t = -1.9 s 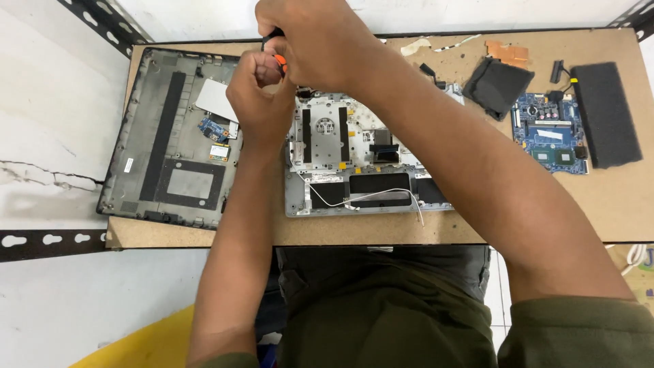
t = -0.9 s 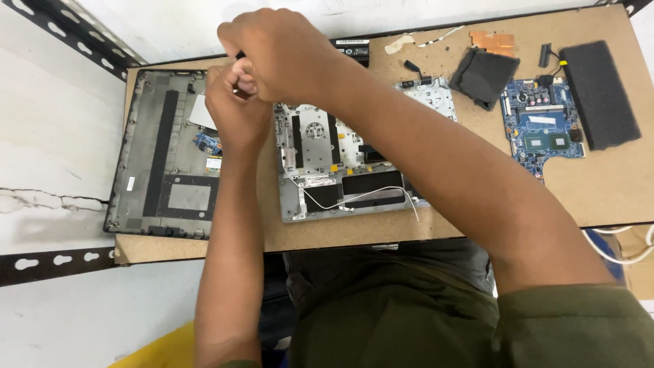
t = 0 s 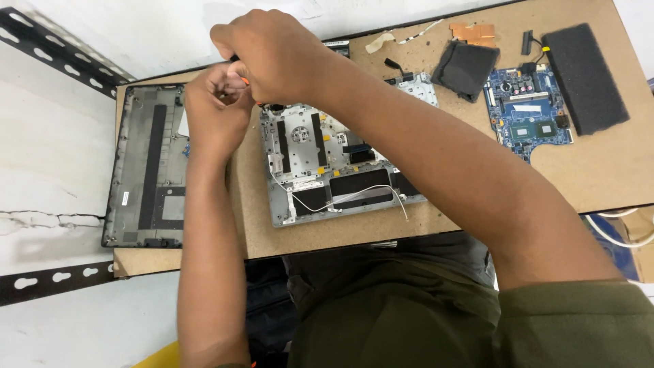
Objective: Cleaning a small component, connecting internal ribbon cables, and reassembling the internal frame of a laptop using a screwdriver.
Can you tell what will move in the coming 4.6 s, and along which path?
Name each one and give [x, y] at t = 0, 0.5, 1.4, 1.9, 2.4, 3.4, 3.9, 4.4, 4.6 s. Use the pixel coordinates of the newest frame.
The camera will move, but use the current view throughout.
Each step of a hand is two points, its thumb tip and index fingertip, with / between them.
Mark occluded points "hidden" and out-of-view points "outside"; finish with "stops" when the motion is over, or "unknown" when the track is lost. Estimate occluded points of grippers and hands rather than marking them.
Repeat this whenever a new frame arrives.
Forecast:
black and orange screwdriver: [243, 76] [245, 76] [237, 74] [238, 74] [233, 75] [222, 76] [228, 72] [235, 66] [235, 66]
left hand: [253, 86]/[251, 82] [250, 82]/[248, 97] [249, 85]/[238, 92] [253, 83]/[240, 91] [248, 86]/[239, 92] [239, 98]/[241, 97] [249, 81]/[236, 94] [250, 85]/[245, 91] [252, 82]/[241, 94]
right hand: [262, 79]/[244, 58] [261, 77]/[247, 57] [249, 76]/[237, 59] [253, 77]/[241, 61] [245, 80]/[235, 62] [222, 86]/[225, 69] [232, 81]/[231, 62] [231, 75]/[235, 60] [240, 78]/[236, 62]

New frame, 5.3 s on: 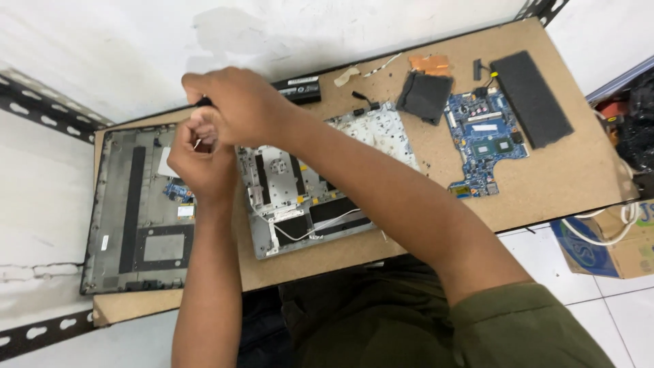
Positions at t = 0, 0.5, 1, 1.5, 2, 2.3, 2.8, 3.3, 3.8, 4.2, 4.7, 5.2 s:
left hand: [222, 121]/[219, 131] [215, 117]/[216, 129] [211, 119]/[221, 134] [208, 123]/[219, 130] [215, 124]/[207, 107] [219, 129]/[219, 130] [223, 127]/[209, 134] [217, 128]/[222, 145] [220, 125]/[223, 123] [224, 128]/[221, 132] [231, 123]/[221, 125] [217, 134]/[222, 145]

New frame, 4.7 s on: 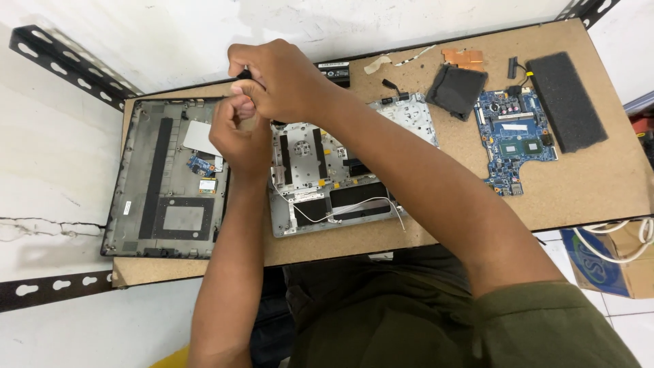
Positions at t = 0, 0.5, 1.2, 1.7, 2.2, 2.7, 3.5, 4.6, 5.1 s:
left hand: [262, 102]/[252, 103] [248, 111]/[251, 123] [266, 103]/[248, 87] [259, 101]/[255, 96] [251, 105]/[254, 105] [256, 99]/[253, 104] [253, 103]/[258, 106] [249, 103]/[254, 99] [255, 103]/[261, 104]
right hand: [239, 87]/[242, 83] [223, 92]/[234, 87] [236, 81]/[242, 77] [235, 86]/[241, 81] [230, 87]/[235, 83] [228, 86]/[233, 81] [228, 86]/[237, 84] [216, 83]/[218, 76] [223, 84]/[226, 79]

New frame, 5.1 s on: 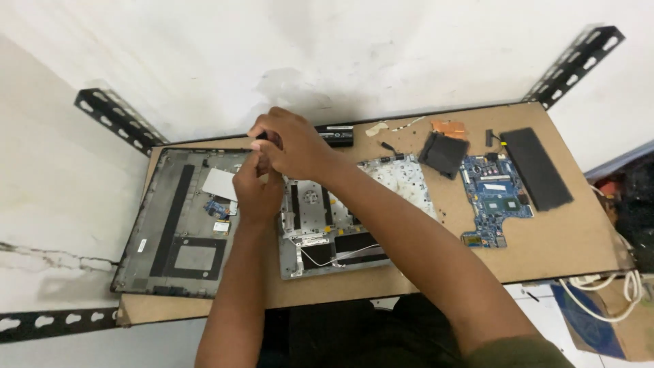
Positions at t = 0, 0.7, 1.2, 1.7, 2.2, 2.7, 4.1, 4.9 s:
left hand: [273, 156]/[278, 157] [266, 162]/[270, 152] [267, 153]/[273, 155] [269, 162]/[276, 164] [272, 158]/[270, 161] [270, 156]/[267, 162] [275, 156]/[275, 155] [273, 157]/[264, 155]

